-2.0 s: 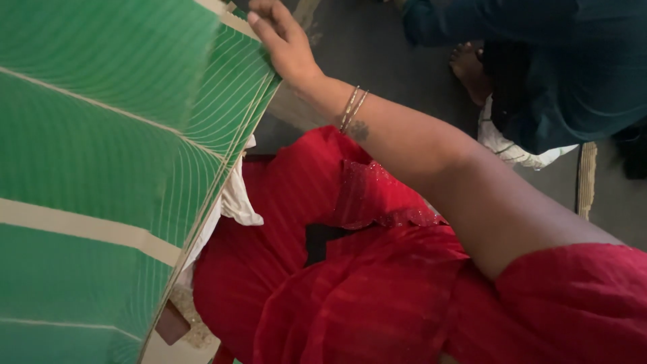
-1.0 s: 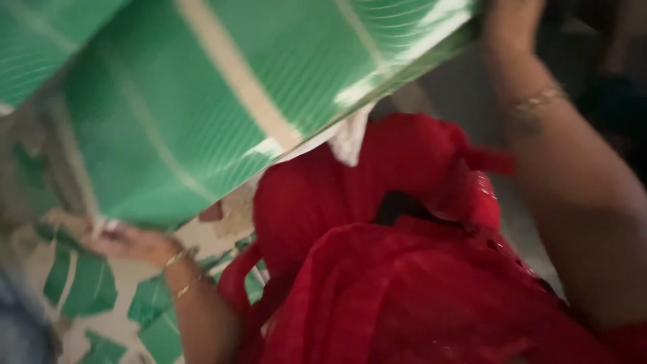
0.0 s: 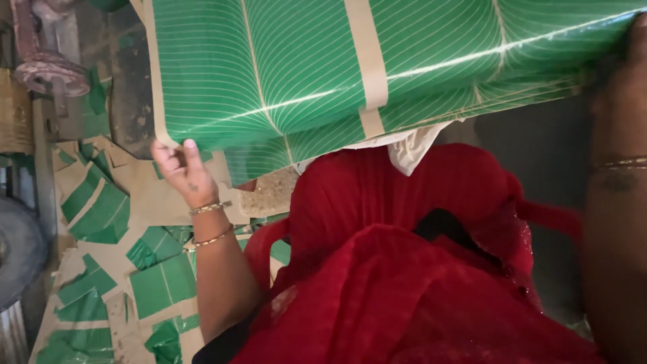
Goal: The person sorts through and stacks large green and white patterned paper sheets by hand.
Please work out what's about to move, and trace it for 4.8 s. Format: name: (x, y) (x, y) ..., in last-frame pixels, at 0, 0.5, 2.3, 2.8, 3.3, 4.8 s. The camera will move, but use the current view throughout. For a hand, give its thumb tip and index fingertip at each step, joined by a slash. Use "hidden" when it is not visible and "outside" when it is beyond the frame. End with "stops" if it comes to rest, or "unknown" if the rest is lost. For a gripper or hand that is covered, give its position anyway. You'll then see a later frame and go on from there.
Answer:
stack of green leaf-patterned sheets: (369, 101) (359, 54) (370, 71) (371, 79) (367, 76) (377, 142)
loose glossy green sheet: hidden hidden (107, 185) hidden hidden (355, 39)
left hand: (191, 139)/(176, 131) (202, 159)/(197, 155) (29, 313)/(19, 303) unknown
right hand: (634, 23)/(622, 5) outside (432, 167)/(415, 105) (431, 144)/(411, 99) (430, 142)/(414, 96) (430, 157)/(420, 117)

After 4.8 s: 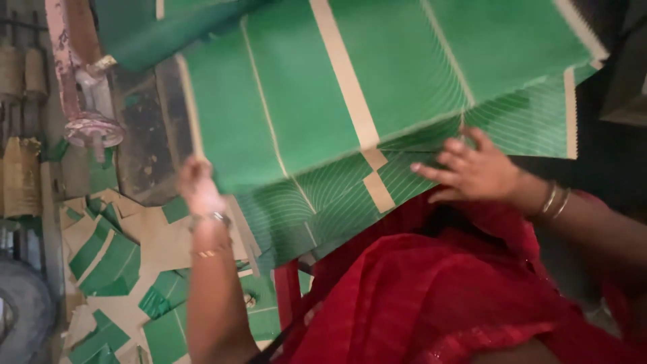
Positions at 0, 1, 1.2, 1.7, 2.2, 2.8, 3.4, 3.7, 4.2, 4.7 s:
stack of green leaf-patterned sheets: (379, 172) (395, 100) (393, 97) (358, 99) (372, 120) (389, 129) (387, 117) (395, 111) (393, 127) (377, 100)
left hand: (204, 161)/(197, 156) (282, 219)/(256, 175) (262, 224)/(235, 191) (219, 209)/(226, 189) (207, 201)/(199, 191) (223, 156)/(224, 157) (223, 204)/(232, 189) (259, 183)/(258, 179) (259, 186)/(255, 174) (255, 186)/(253, 175)
right hand: (429, 182)/(416, 147) (499, 139)/(474, 97) (550, 80)/(553, 44) (563, 31)/(560, 28) (456, 196)/(435, 137) (397, 214)/(361, 180) (399, 202)/(370, 152) (398, 199)/(370, 155) (403, 191)/(382, 148) (415, 181)/(401, 129)

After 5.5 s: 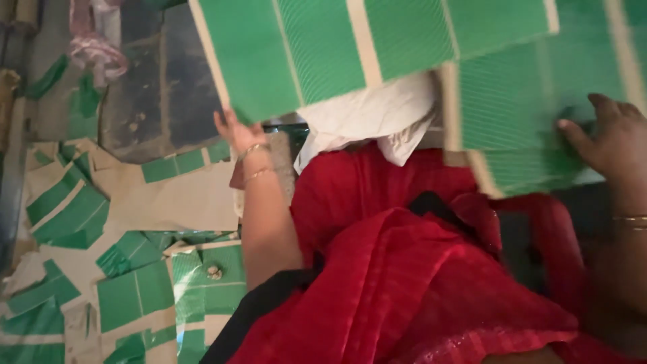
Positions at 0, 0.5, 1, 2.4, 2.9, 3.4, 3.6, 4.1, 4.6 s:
stack of green leaf-patterned sheets: (561, 101) outside outside outside hidden hidden hidden hidden hidden
stack of green leaf-patterned sheets: (364, 40) (379, 69) (371, 58) (385, 66) (389, 64) (391, 60) (388, 65) (398, 56) (396, 63)
left hand: (230, 106)/(224, 106) (247, 129)/(240, 126) (240, 125)/(233, 124) (232, 127)/(238, 127) (227, 114)/(221, 113) (235, 111)/(245, 107) (232, 113)/(242, 110) (235, 112)/(236, 113) (224, 119)/(230, 118)
right hand: (561, 126)/(597, 108) (482, 123)/(502, 91) (564, 86)/(549, 87) (572, 73)/(568, 67) (589, 62)/(588, 56) (614, 54)/(586, 49) (641, 53)/(586, 42) (619, 58)/(597, 48) (614, 55)/(592, 49)

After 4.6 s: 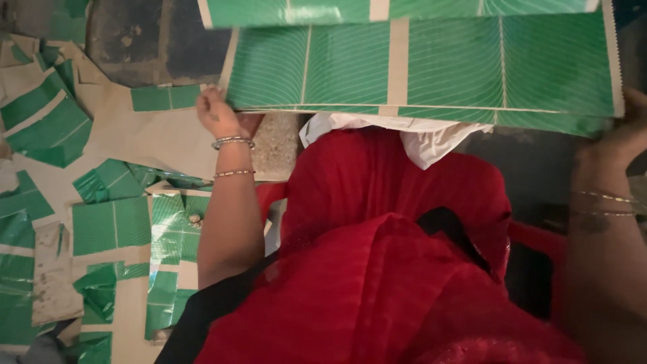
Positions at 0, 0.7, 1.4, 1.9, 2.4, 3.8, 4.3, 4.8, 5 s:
stack of green leaf-patterned sheets: (409, 61) (409, 49) (402, 51) (401, 49) (396, 56) (402, 39) (401, 60) (404, 41) (400, 40)
left hand: (212, 88)/(219, 88) (220, 81)/(224, 84) (207, 85)/(208, 83) (221, 88)/(221, 78) (203, 83)/(204, 79) (224, 90)/(224, 83) (219, 86)/(218, 81) (226, 85)/(227, 82) (221, 85)/(219, 81)
right hand: (641, 96)/(619, 85) (624, 98)/(621, 90) outside/(628, 97) (622, 93)/(613, 88) (618, 93)/(616, 84) (607, 100)/(607, 86) (616, 97)/(616, 85) (608, 94)/(611, 81) (601, 97)/(603, 84)

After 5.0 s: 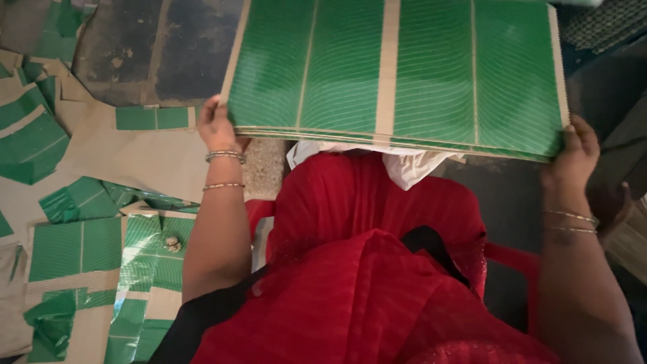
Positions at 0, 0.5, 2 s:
stack of green leaf-patterned sheets: (392, 69) (383, 74) (399, 87)
left hand: (222, 102)/(220, 98) (208, 105)/(209, 101) (224, 112)/(225, 105)
right hand: (570, 127)/(572, 116) (577, 124)/(569, 116) (574, 140)/(569, 130)

